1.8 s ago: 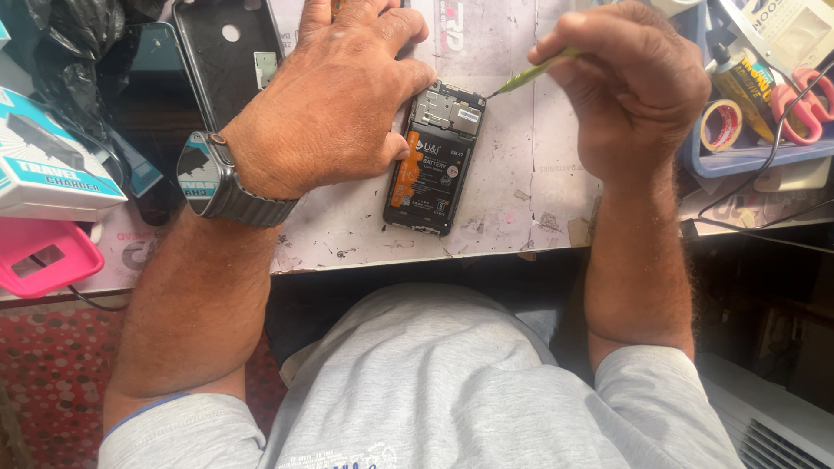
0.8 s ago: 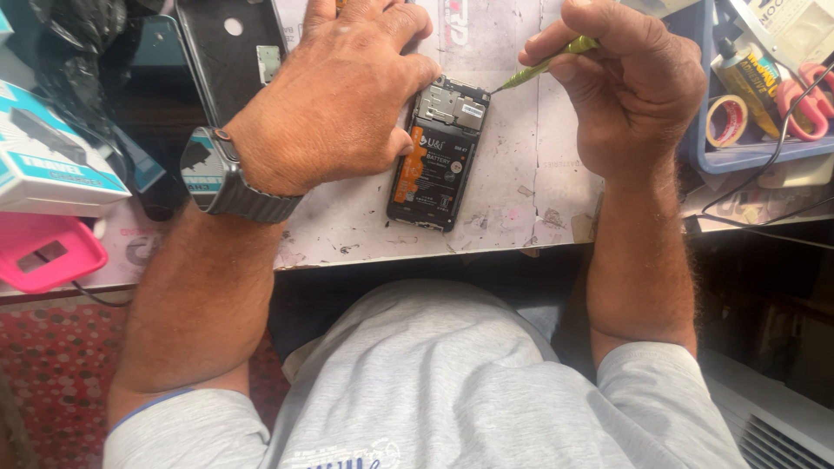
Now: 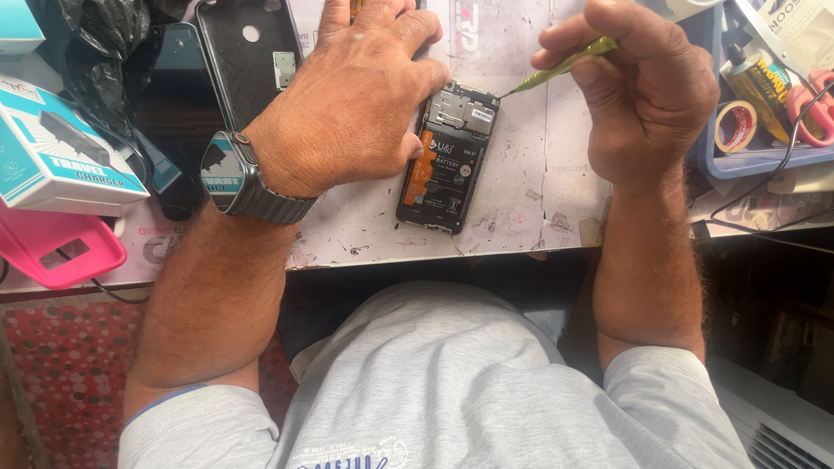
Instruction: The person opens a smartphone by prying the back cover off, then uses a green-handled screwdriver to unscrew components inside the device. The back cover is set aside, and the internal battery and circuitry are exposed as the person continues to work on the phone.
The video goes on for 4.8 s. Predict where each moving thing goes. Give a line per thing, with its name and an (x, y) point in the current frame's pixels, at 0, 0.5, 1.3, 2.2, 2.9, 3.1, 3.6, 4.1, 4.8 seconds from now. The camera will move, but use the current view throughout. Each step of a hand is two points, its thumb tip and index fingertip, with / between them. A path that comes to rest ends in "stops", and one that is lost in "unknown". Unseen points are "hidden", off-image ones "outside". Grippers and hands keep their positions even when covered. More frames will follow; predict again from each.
green-handled screwdriver: (559, 69) (550, 75) (564, 72) (595, 77) (546, 59) (530, 66) (522, 77) (516, 78) (502, 85)
left hand: (412, 130)/(438, 78) (465, 121)/(463, 72) (453, 86)/(431, 88) (419, 98)/(405, 75) (415, 137)/(429, 66) (431, 143)/(450, 69) (438, 153)/(464, 69) stops
right hand: (573, 59)/(589, 16) (581, 66)/(601, 37) (591, 67)/(620, 31) (623, 72)/(664, 20) (559, 59)/(615, 11) (548, 68)/(597, 21) (535, 82)/(583, 34) (528, 83)/(575, 31) (492, 91)/(518, 50)

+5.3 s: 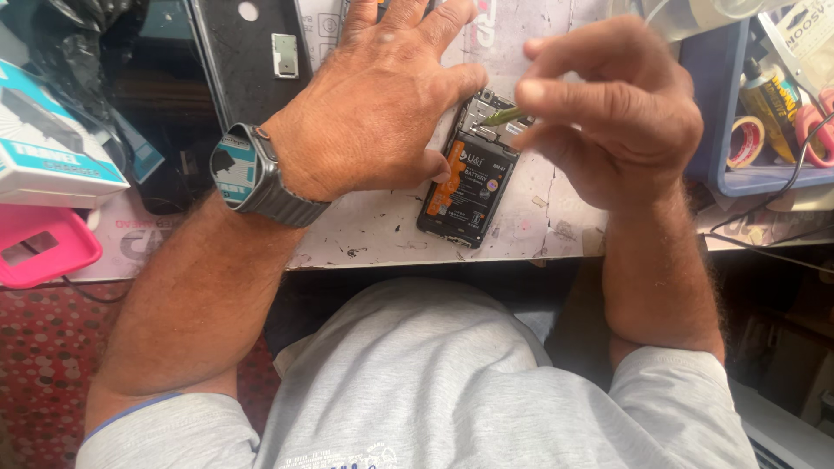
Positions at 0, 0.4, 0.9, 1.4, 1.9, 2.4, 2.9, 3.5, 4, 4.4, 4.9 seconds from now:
green-handled screwdriver: (508, 115) (510, 122) (517, 121) (522, 122) (526, 122) (525, 123) (537, 115) (525, 126) stops
left hand: (445, 172)/(480, 80) (460, 190)/(498, 87) (464, 190)/(494, 88) (463, 190)/(498, 89) stops
right hand: (511, 116)/(519, 91) (503, 149)/(528, 105) (520, 120)/(530, 98) (525, 129)/(544, 107) (522, 133)/(547, 104) (526, 127)/(544, 103) (533, 125)/(548, 99) (522, 142)/(543, 114) (525, 135)/(547, 103) (528, 140)/(550, 109) (531, 132)/(551, 101)

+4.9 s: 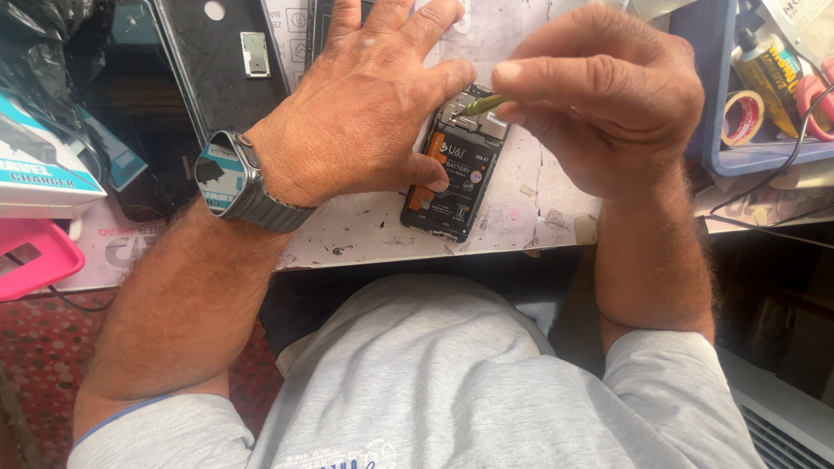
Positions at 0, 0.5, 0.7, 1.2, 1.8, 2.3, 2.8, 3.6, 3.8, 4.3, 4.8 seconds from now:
green-handled screwdriver: (491, 102) (493, 102) (501, 92) (504, 96) (504, 92) (496, 104) (504, 99) (502, 90) (497, 90) (509, 87) (524, 71)
left hand: (438, 181)/(469, 76) (440, 182)/(467, 52) (442, 173)/(456, 33) (436, 140)/(444, 75) (427, 108)/(432, 89) (426, 110)/(431, 84) (430, 109)/(434, 83) (422, 115)/(435, 86) stops
right hand: (495, 111)/(509, 76) (493, 112)/(507, 76) (503, 99)/(511, 70) (489, 111)/(507, 72) (504, 96)/(516, 61) (495, 125)/(511, 81) (500, 114)/(518, 75) (508, 84)/(511, 50) (516, 79)/(513, 54) (527, 73)/(529, 48) (543, 52)/(562, 10)

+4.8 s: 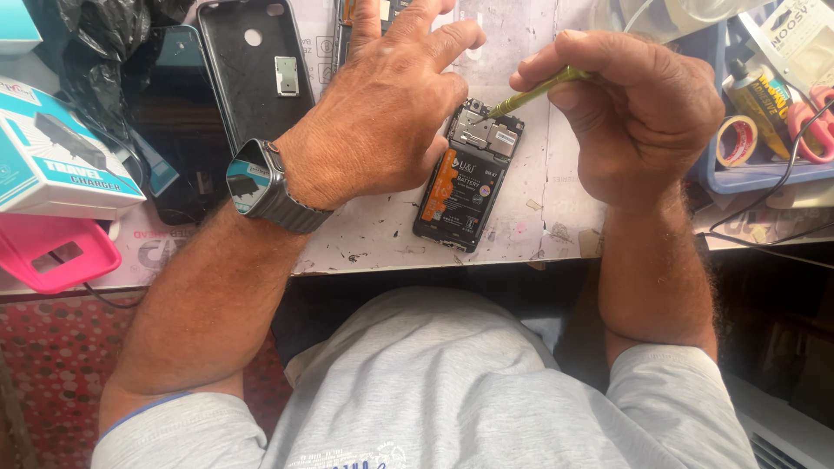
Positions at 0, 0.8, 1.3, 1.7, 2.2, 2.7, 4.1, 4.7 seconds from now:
green-handled screwdriver: (532, 92) (556, 85) (585, 65) (598, 84) (541, 126) (511, 97) (498, 102) (489, 103)
left hand: (437, 129)/(446, 108) (447, 109)/(439, 118) (292, 78)/(304, 90) (364, 96)/(379, 83) (444, 205)/(466, 85) (443, 183)/(460, 86) (438, 182)/(454, 89) (440, 182)/(463, 89)
right hand: (548, 77)/(565, 42) (587, 66)/(606, 40) (616, 40)/(651, 17) (620, 59)/(658, 32) (542, 115)/(592, 83) (521, 102)/(570, 62) (513, 102)/(558, 68) (497, 101)/(528, 63)

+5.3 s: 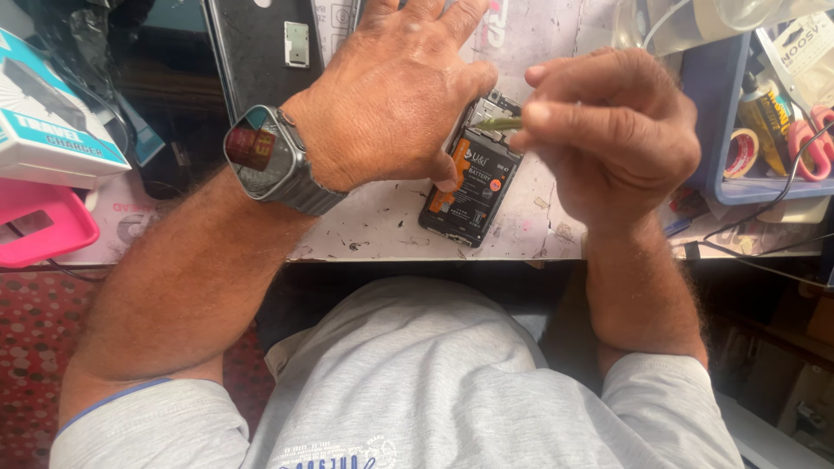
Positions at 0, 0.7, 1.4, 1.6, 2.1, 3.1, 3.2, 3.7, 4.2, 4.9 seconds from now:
green-handled screwdriver: (511, 122) (504, 123) (504, 131) (508, 127) (515, 133) (521, 135) (514, 140) (503, 141) (509, 133) (521, 126)
left hand: (452, 184)/(481, 83) (398, 50)/(409, 14) (432, 92)/(454, 53) (425, 90)/(450, 61) (430, 97)/(447, 68) (440, 82)/(449, 70) (435, 76)/(446, 70) (451, 178)/(456, 90) (446, 180)/(454, 95) (442, 178)/(456, 98)
right hand: (511, 133)/(528, 113) (513, 124)/(526, 96) (508, 133)/(528, 100) (510, 135)/(524, 105) (517, 139)/(530, 112) (519, 139)/(536, 112) (512, 143)/(530, 120) (502, 155)/(518, 127) (514, 138)/(523, 112) (506, 132)/(525, 98)

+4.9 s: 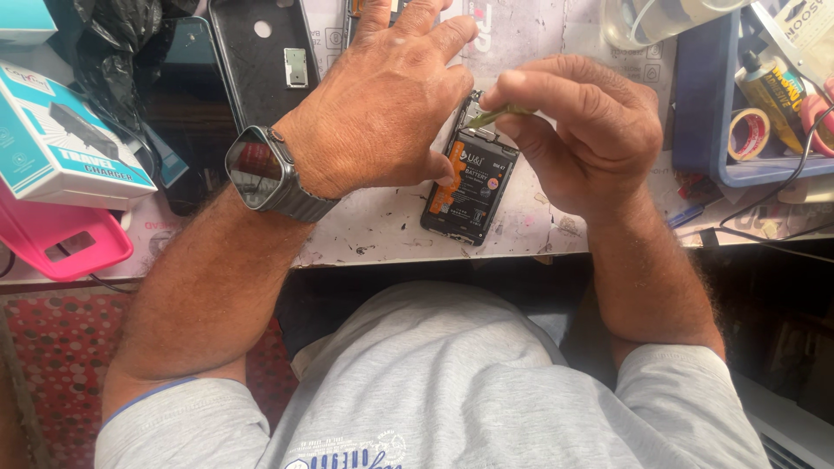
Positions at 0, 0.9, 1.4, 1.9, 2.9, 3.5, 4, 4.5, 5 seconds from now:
green-handled screwdriver: (500, 112) (511, 108) (558, 79) (573, 76) (555, 61) (538, 57) (529, 56) (515, 61) (519, 49)
left hand: (441, 173)/(449, 96) (446, 119)/(451, 98) (376, 74)/(383, 67) (397, 56)/(392, 37) (462, 141)/(448, 113) (455, 130)/(456, 109) (469, 138)/(457, 109) (465, 136)/(441, 101) (464, 138)/(438, 105)
right hand: (488, 119)/(500, 85) (512, 117)/(540, 67) (578, 86)/(632, 30) (584, 81)/(649, 21) (564, 62)/(614, 25) (543, 59)/(586, 23) (523, 68)/(558, 20) (514, 69)/(532, 39) (527, 52)/(546, 16)

